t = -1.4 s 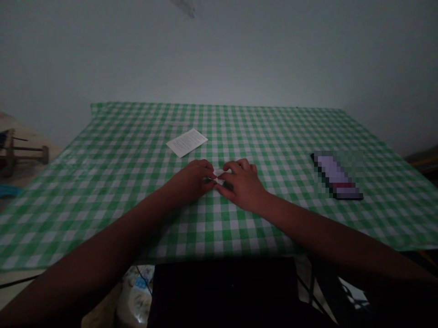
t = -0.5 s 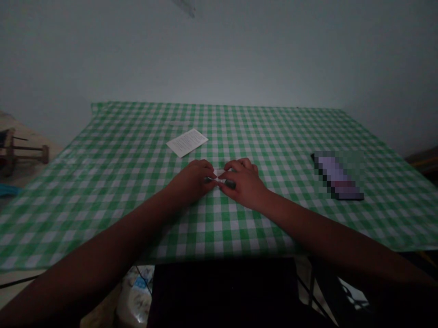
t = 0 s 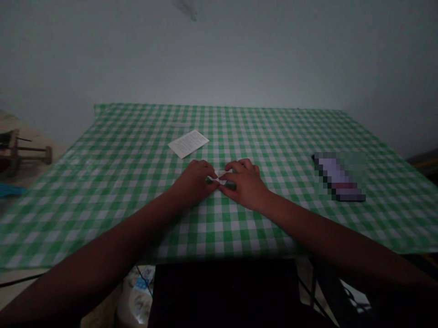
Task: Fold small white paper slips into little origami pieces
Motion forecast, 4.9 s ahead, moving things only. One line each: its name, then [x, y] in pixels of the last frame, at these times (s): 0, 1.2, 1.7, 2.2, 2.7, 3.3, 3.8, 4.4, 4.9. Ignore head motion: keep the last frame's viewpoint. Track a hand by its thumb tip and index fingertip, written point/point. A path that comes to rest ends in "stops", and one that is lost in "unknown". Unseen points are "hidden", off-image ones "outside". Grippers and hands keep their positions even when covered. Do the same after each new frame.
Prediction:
small folded white paper slip: [219, 179] [216, 178] [223, 176] [222, 176] [225, 176] [226, 187] stops
left hand: [218, 183]/[217, 180] [205, 175]/[207, 173] [218, 183]/[219, 184] [217, 182]/[222, 176] [223, 185]/[223, 185] [215, 185]/[223, 188] [223, 194]/[229, 188] [220, 193]/[227, 191] [223, 190]/[225, 189]
right hand: [219, 187]/[219, 181] [220, 186]/[219, 179] [226, 180]/[225, 167] [227, 177]/[231, 161] [241, 162]/[238, 158] [234, 185]/[225, 184] [230, 192]/[226, 191] [229, 194]/[225, 194] [227, 184]/[228, 189]

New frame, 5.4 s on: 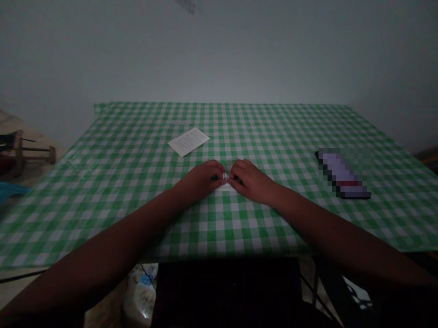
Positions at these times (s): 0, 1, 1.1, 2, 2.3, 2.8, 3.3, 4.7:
small folded white paper slip: [226, 179] [225, 172] [224, 172] [225, 173] [227, 174] [227, 173] [232, 160] [229, 178]
left hand: [224, 182]/[223, 184] [220, 174]/[225, 175] [219, 175]/[225, 174] [217, 176]/[225, 172] [216, 176]/[224, 172] [221, 176]/[224, 172] [222, 167]/[225, 159] [225, 184]/[226, 182]
right hand: [229, 181]/[232, 183] [230, 185]/[225, 182] [231, 185]/[225, 181] [233, 184]/[224, 178] [245, 175]/[241, 176] [237, 173]/[240, 175] [243, 162]/[242, 165] [236, 183]/[234, 185]

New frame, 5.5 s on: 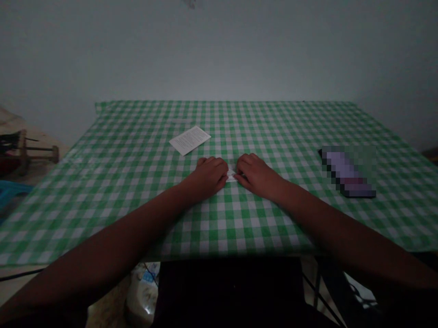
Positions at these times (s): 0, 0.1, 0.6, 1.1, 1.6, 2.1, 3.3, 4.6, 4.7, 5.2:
left hand: [226, 177]/[225, 178] [226, 177]/[225, 178] [225, 176]/[229, 176] [223, 175]/[230, 171] [223, 175]/[229, 171] [216, 178]/[229, 171] [224, 178]/[230, 166] [218, 171]/[222, 167] [219, 173]/[223, 168] [221, 170]/[225, 167]
right hand: [235, 176]/[238, 176] [237, 175]/[239, 176] [241, 182]/[232, 178] [237, 183]/[233, 176] [238, 180]/[230, 170] [242, 180]/[237, 177] [234, 177]/[236, 172] stops

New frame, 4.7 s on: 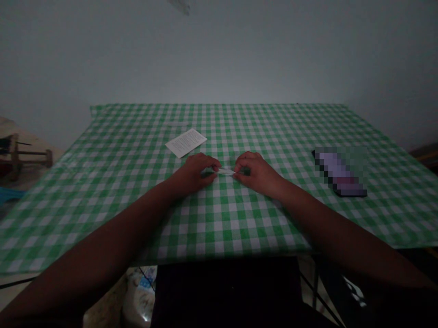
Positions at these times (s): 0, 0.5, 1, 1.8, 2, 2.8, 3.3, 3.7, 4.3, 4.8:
small folded white paper slip: [226, 171] [226, 170] [224, 165] [227, 169] [226, 167] [224, 159] [223, 165] [225, 160] stops
left hand: [215, 175]/[219, 170] [217, 172]/[221, 169] [215, 165]/[212, 166] [216, 168]/[215, 170] [214, 167]/[214, 166] [208, 159]/[209, 158] [209, 161]/[210, 161] [210, 161]/[210, 161] [212, 162]/[211, 162] [213, 164]/[213, 163]
right hand: [235, 176]/[235, 175] [232, 174]/[232, 173] [234, 170]/[233, 171] [237, 171]/[232, 176] [237, 170]/[233, 175] [245, 159]/[240, 160] [243, 167]/[237, 169] [246, 161]/[243, 163] [243, 163]/[238, 162] [239, 164]/[237, 164]

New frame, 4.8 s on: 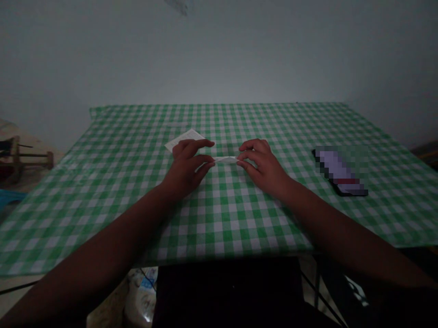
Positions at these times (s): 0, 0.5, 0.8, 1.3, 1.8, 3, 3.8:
small folded white paper slip: [226, 160] [225, 170] [224, 170] [223, 168] [223, 168] [225, 180] [229, 181]
left hand: [213, 164]/[213, 164] [215, 174]/[215, 175] [216, 172]/[215, 174] [215, 172]/[214, 173] [215, 172]/[213, 171] [221, 189]/[224, 187] [222, 182]/[225, 183]
right hand: [239, 164]/[237, 164] [235, 173]/[233, 175] [233, 171]/[233, 175] [232, 171]/[231, 172] [233, 169]/[229, 166] [239, 177]/[229, 176] [233, 178]/[236, 178]

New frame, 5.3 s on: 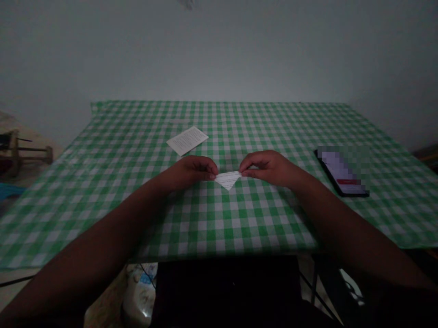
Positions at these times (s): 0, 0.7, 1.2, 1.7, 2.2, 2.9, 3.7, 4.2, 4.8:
small folded white paper slip: [228, 179] [231, 178] [229, 175] [231, 172] [234, 172] [226, 189] [229, 198] [230, 165] [232, 164]
left hand: [217, 178]/[216, 177] [220, 179]/[218, 178] [220, 174]/[218, 174] [222, 173]/[224, 174] [222, 175]/[224, 175] [227, 186]/[229, 187] [227, 204]/[236, 193] [227, 176]/[222, 158] [229, 170]/[220, 158]
right hand: [243, 175]/[240, 174] [238, 171]/[242, 168] [238, 166]/[245, 165] [238, 164]/[244, 162] [241, 157]/[249, 157] [239, 174]/[238, 176] [241, 185]/[239, 190] [228, 178]/[229, 160] [233, 167]/[230, 158]

